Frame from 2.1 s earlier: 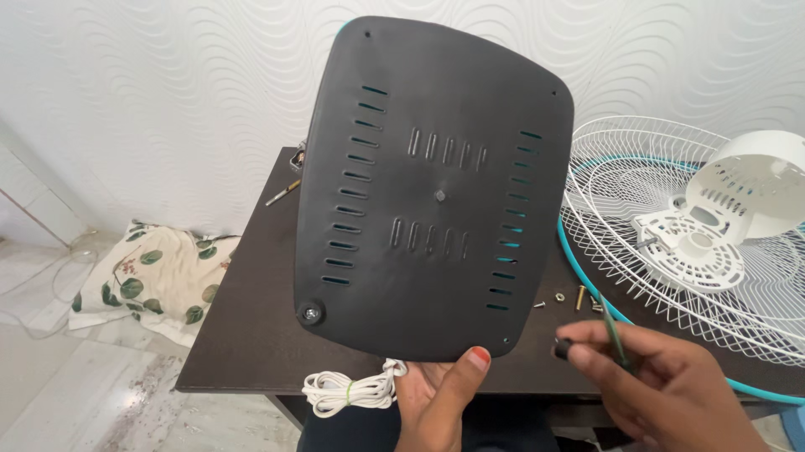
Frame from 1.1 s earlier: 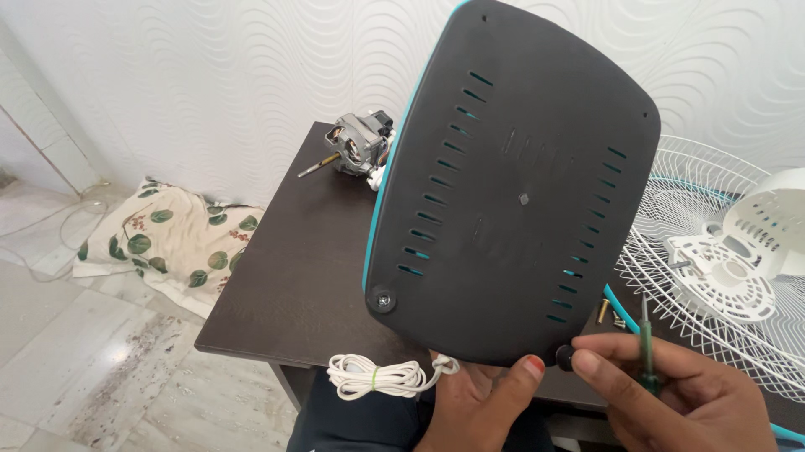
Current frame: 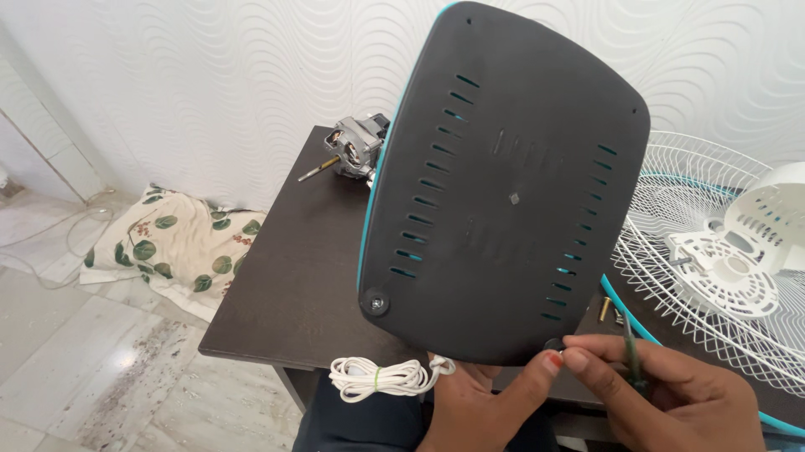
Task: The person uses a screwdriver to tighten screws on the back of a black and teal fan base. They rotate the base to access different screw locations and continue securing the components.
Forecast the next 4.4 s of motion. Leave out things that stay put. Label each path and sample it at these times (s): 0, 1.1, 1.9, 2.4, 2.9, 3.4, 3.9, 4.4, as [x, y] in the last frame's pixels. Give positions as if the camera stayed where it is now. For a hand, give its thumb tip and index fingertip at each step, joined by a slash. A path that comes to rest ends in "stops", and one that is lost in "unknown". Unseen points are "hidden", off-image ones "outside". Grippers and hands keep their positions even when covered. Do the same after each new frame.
black and teal fan base: [504, 191] [486, 191] stops
green screwdriver: [634, 362] [661, 394] [681, 410] [662, 407] [665, 403] [663, 402] [647, 409] [645, 404]
left hand: [550, 361]/[503, 301] [543, 359]/[527, 306] [539, 358]/[518, 301] [542, 359]/[514, 297] [539, 356]/[502, 293] [539, 357]/[503, 293] [538, 355]/[512, 301] [538, 356]/[510, 299]
right hand: [588, 367]/[588, 348] [644, 381]/[661, 362] [719, 409]/[687, 387] [762, 399]/[697, 396] [740, 389]/[679, 387] [741, 377]/[678, 383] [726, 404]/[666, 374] outside/[715, 409]

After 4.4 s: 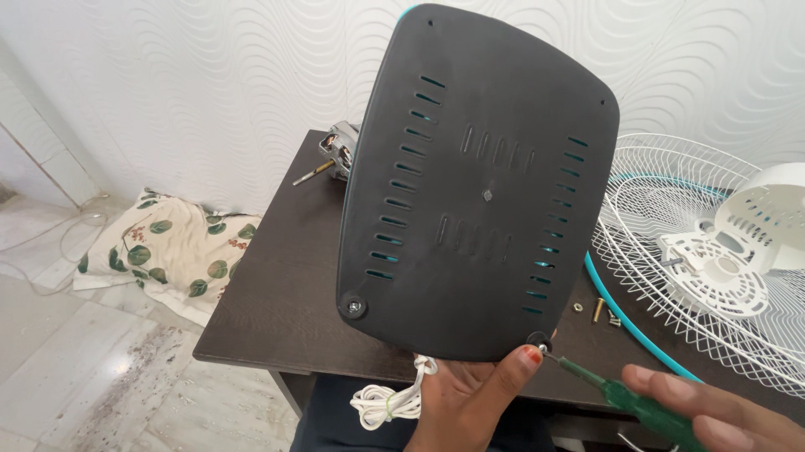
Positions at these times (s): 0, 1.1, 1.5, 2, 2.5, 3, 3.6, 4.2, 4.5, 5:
black and teal fan base: [479, 188] [475, 189] [478, 189] [475, 188] [474, 188] [475, 190] [462, 167] [467, 152] [464, 157] [463, 157]
green screwdriver: [631, 402] [639, 403] [641, 399] [642, 395] [641, 391] [630, 396] [652, 294] [662, 288] [625, 295] [626, 272]
black rubber foot with screw: [538, 343] [538, 342] [539, 342] [538, 341] [536, 341] [535, 343] [535, 311] [536, 301] [530, 301] [526, 298]
left hand: [524, 353]/[498, 297] [523, 352]/[498, 296] [526, 349]/[501, 298] [524, 349]/[500, 294] [522, 349]/[496, 299] [524, 351]/[509, 306] [523, 320]/[463, 247] [532, 307]/[511, 253] [524, 307]/[517, 267] [517, 305]/[457, 239]
right hand: outside/[698, 405] [731, 400]/[679, 375] [753, 421]/[706, 372] [752, 421]/[709, 374] [727, 405]/[675, 380] [713, 415]/[672, 388] [690, 307]/[729, 239] [726, 287]/[762, 203] [658, 310]/[674, 256] [645, 279]/[713, 210]

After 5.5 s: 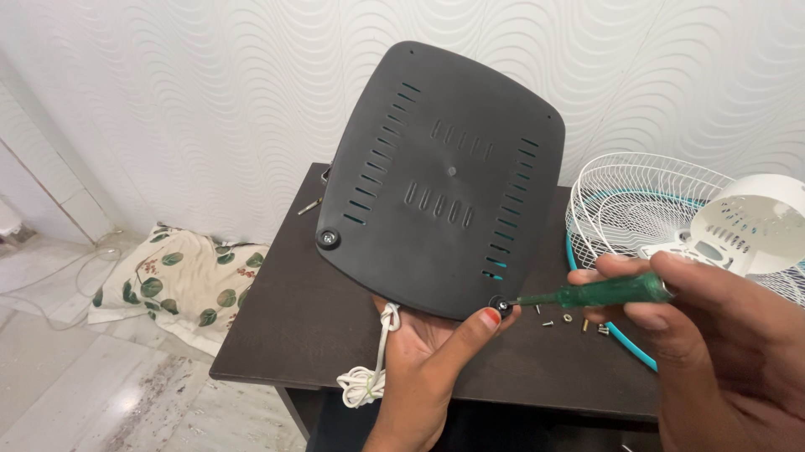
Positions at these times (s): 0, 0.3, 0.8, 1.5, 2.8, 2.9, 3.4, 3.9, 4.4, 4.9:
green screwdriver: [596, 294] [595, 303] [585, 313] [581, 310] [580, 292] [579, 293] [578, 297] [577, 310] [581, 319] [583, 311]
left hand: [491, 311]/[458, 253] [489, 320]/[438, 253] [494, 323]/[420, 253] [496, 321]/[436, 259] [496, 328]/[436, 261] [498, 325]/[447, 259] [488, 319]/[439, 257] [486, 324]/[433, 259] [483, 324]/[422, 261] [481, 320]/[422, 255]
right hand: [666, 300]/[667, 256] [670, 311]/[664, 267] [656, 327]/[650, 275] [649, 318]/[653, 266] [633, 298]/[649, 254] [631, 298]/[652, 254] [635, 307]/[653, 264] [617, 318]/[634, 276] [626, 336]/[661, 302] [639, 287]/[640, 231]

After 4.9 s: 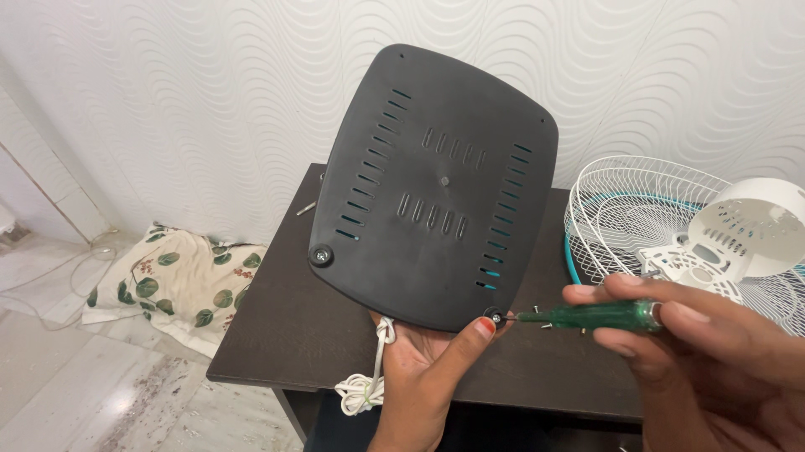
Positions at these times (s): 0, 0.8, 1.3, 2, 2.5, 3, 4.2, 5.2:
green screwdriver: [586, 316] [571, 320] [567, 319] [572, 322] [569, 325] [569, 322] [573, 329] [579, 333]
left hand: [482, 324]/[424, 258] [487, 322]/[446, 263] [485, 322]/[444, 263] [486, 325]/[431, 260] [487, 327]/[435, 262] [488, 329]/[443, 265] [488, 330]/[431, 267] [490, 336]/[424, 270]
right hand: [643, 293]/[645, 237] [652, 332]/[618, 330] [639, 321]/[618, 289] [629, 357]/[654, 320] [620, 328]/[619, 284] [604, 340]/[625, 288] [583, 348]/[619, 297] [585, 350]/[627, 309]

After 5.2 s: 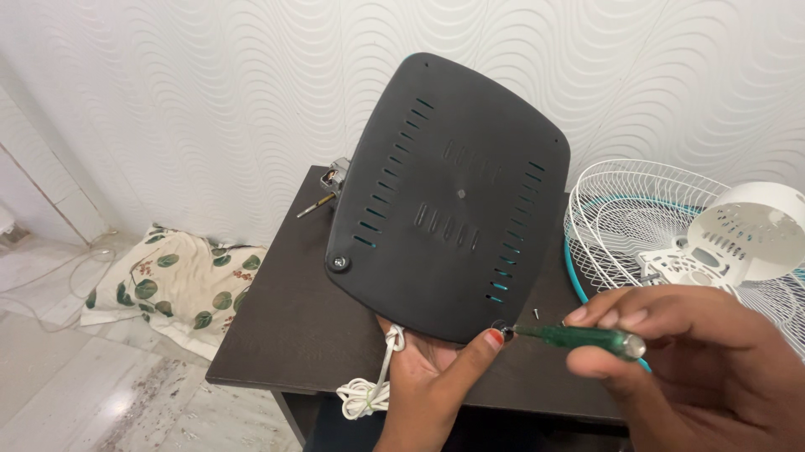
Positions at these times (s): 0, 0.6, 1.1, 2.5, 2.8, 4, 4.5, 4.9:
black and teal fan base: [452, 198] [446, 197] [448, 199] [443, 197] [444, 200] [439, 197] [434, 195] [431, 193]
green screwdriver: [580, 338] [586, 335] [574, 337] [567, 349] [576, 347] [578, 345] [577, 346] [589, 339]
left hand: [491, 339]/[425, 273] [488, 336]/[464, 284] [487, 337]/[442, 279] [485, 335]/[468, 287] [486, 340]/[457, 281] [494, 344]/[451, 282] [484, 335]/[452, 282] [482, 332]/[462, 285]
right hand: [586, 354]/[628, 314] [618, 341]/[645, 312] [590, 343]/[615, 306] [589, 378]/[560, 313] [610, 389]/[592, 320] [625, 366]/[615, 318] [586, 376]/[569, 294] [610, 372]/[648, 323]

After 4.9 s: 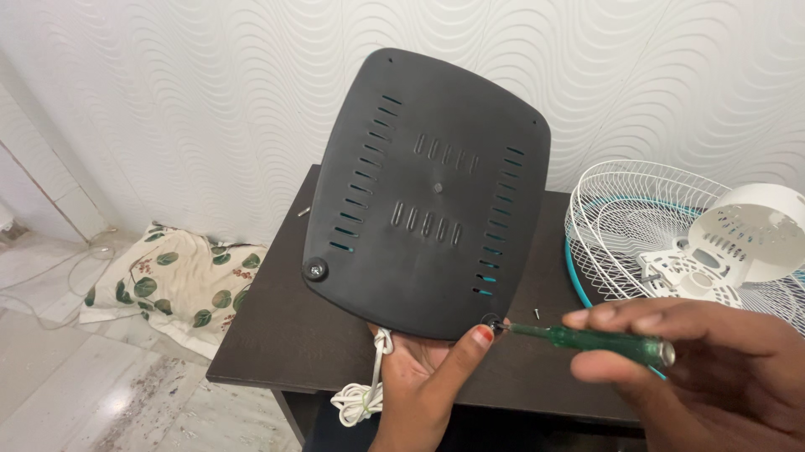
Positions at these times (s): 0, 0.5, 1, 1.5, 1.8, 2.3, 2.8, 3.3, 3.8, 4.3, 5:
green screwdriver: [589, 340] [588, 338] [573, 354] [581, 344] [579, 347] [579, 350] [586, 334] [589, 331] [592, 339] [587, 341] [583, 357]
left hand: [482, 333]/[461, 286] [481, 334]/[447, 276] [484, 338]/[441, 278] [484, 339]/[441, 275] [479, 340]/[439, 277] [483, 348]/[420, 275] [486, 346]/[444, 283] [486, 344]/[453, 284] [479, 335]/[457, 287] [477, 339]/[428, 281] [487, 344]/[446, 286]
right hand: [610, 373]/[649, 323] [628, 361]/[638, 321] [597, 386]/[594, 329] [566, 369]/[576, 304] [603, 380]/[582, 321] [574, 362]/[545, 326] [587, 357]/[598, 304] [599, 351]/[598, 304] [596, 353]/[596, 301] [594, 357]/[581, 298] [577, 401]/[569, 335]

